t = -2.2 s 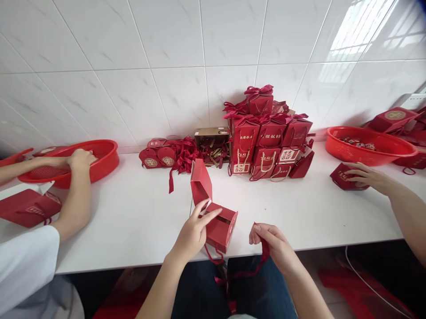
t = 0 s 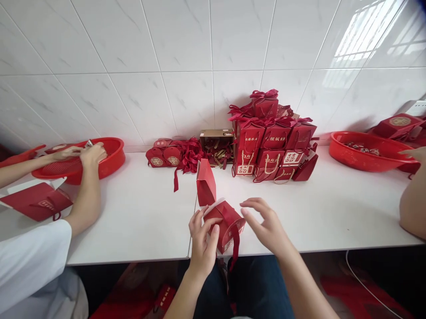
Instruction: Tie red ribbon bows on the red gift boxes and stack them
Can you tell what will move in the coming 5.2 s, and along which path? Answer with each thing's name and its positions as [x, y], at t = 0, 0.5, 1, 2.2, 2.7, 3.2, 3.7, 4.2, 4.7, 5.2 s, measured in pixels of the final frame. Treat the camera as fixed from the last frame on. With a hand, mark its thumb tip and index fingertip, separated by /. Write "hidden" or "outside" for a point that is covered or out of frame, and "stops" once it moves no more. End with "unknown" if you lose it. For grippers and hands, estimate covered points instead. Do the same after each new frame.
red gift box with gold characters: [225, 225] [225, 227] [226, 227] [226, 240] [228, 233] [227, 235] [235, 237] stops
red satin ribbon: [235, 237] [235, 237] [258, 247] [240, 239] [220, 216] [240, 225] [235, 224] [234, 223] [234, 221] [231, 229]
left hand: [215, 226]/[222, 222] [222, 229]/[227, 225] [217, 223]/[218, 215] [213, 210]/[213, 219] [177, 221]/[174, 221] [211, 218]/[210, 234] [206, 222]/[196, 236] [214, 224]/[209, 238] [218, 221]/[217, 234] [228, 227]/[216, 236]
right hand: [243, 210]/[240, 209] [248, 206]/[244, 218] [283, 187]/[269, 195] [210, 214]/[217, 225] [260, 218]/[257, 221] [254, 228]/[257, 241] [274, 217]/[273, 227] [256, 224]/[262, 233] [253, 229]/[248, 225] [251, 237]/[239, 235]

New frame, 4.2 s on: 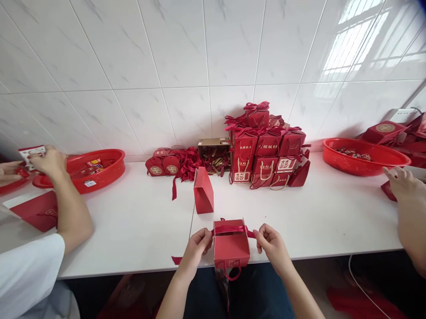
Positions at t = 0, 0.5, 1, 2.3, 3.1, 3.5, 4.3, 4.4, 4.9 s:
red gift box with gold characters: [231, 244] [233, 244] [230, 245] [230, 245] [232, 245] [231, 247] [232, 256] stops
red satin ribbon: [232, 229] [231, 228] [228, 236] [229, 237] [230, 232] [229, 230] [231, 223] [232, 223] [231, 199]
left hand: [212, 231]/[206, 246] [215, 228]/[214, 241] [225, 234]/[214, 244] [202, 238]/[192, 252] [190, 241]/[192, 229] [173, 225]/[175, 219] [216, 198]/[217, 194] [216, 199]/[217, 197] [231, 211]/[232, 216]
right hand: [253, 231]/[259, 239] [250, 236]/[245, 232] [248, 244]/[236, 242] [260, 230]/[264, 222] [263, 227]/[256, 231] [278, 217]/[280, 216] [250, 191]/[248, 198] [249, 191]/[249, 198] [234, 201]/[231, 202]

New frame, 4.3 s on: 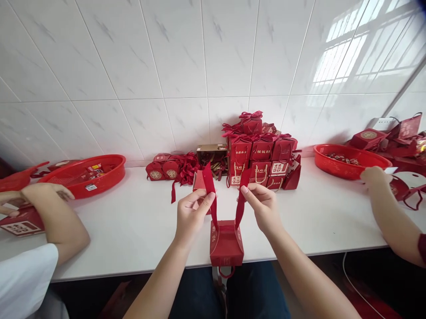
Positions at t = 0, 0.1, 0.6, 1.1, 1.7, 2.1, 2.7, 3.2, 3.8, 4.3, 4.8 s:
red gift box with gold characters: [226, 244] [227, 243] [227, 242] [228, 240] [229, 239] [229, 241] [228, 240] [230, 240] [230, 245] [236, 250] [233, 253]
red satin ribbon: [226, 217] [227, 217] [226, 196] [224, 216] [228, 225] [231, 233] [228, 231] [229, 231] [229, 240] [231, 239] [235, 239]
left hand: [213, 195]/[214, 192] [214, 196]/[215, 194] [226, 206]/[227, 211] [219, 209]/[220, 203] [184, 224]/[185, 217] [197, 231]/[197, 229] [226, 241]/[222, 217] [227, 243]/[224, 220] [210, 237]/[203, 237] [222, 239]/[228, 243] [222, 244]/[239, 239]
right hand: [243, 189]/[241, 195] [242, 189]/[242, 195] [229, 197]/[226, 199] [231, 214]/[223, 217] [271, 223]/[268, 225] [274, 223]/[273, 213] [235, 242]/[230, 225] [234, 239]/[233, 221] [254, 244]/[265, 250] [244, 230]/[244, 238] [238, 245]/[241, 245]

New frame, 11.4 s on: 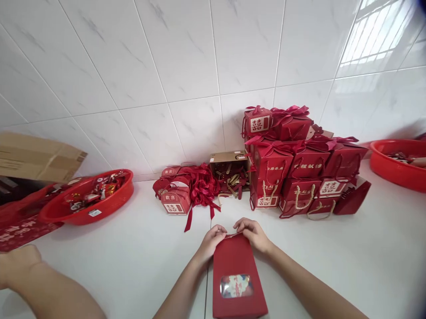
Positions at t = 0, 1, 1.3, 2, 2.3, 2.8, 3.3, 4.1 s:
red tapered gift box with window: [237, 276] [240, 254] [230, 237] [251, 223] [255, 216] [246, 217] [246, 217] [253, 217]
tan handle strap with gold stud: hidden [227, 193] [235, 182] [256, 201] [252, 234] [242, 269] [248, 265] [278, 267]
left hand: [227, 231]/[225, 234] [220, 220]/[219, 212] [231, 217]/[237, 204] [246, 209]/[252, 201] [243, 201]/[246, 187] [248, 223]/[256, 218] [243, 211]/[248, 214] [251, 220]/[245, 191]
right hand: [240, 229]/[239, 234] [239, 191]/[236, 189] [256, 180]/[250, 176] [283, 194]/[281, 189] [280, 207]/[284, 205] [253, 225]/[257, 223] [252, 220]/[254, 217] [296, 239]/[304, 242]

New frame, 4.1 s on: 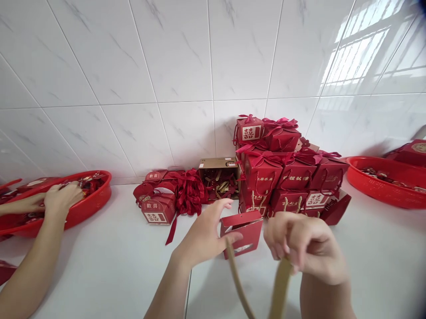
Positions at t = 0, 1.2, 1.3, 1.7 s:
tan handle strap with gold stud: [270, 306] [212, 243] [212, 247] [214, 257]
left hand: [240, 236]/[235, 204] [226, 214]/[221, 196] [226, 216]/[212, 192] [228, 235]/[216, 211]
right hand: [289, 269]/[298, 273] [238, 217]/[238, 217] [239, 215]/[238, 215] [238, 221]/[244, 208]

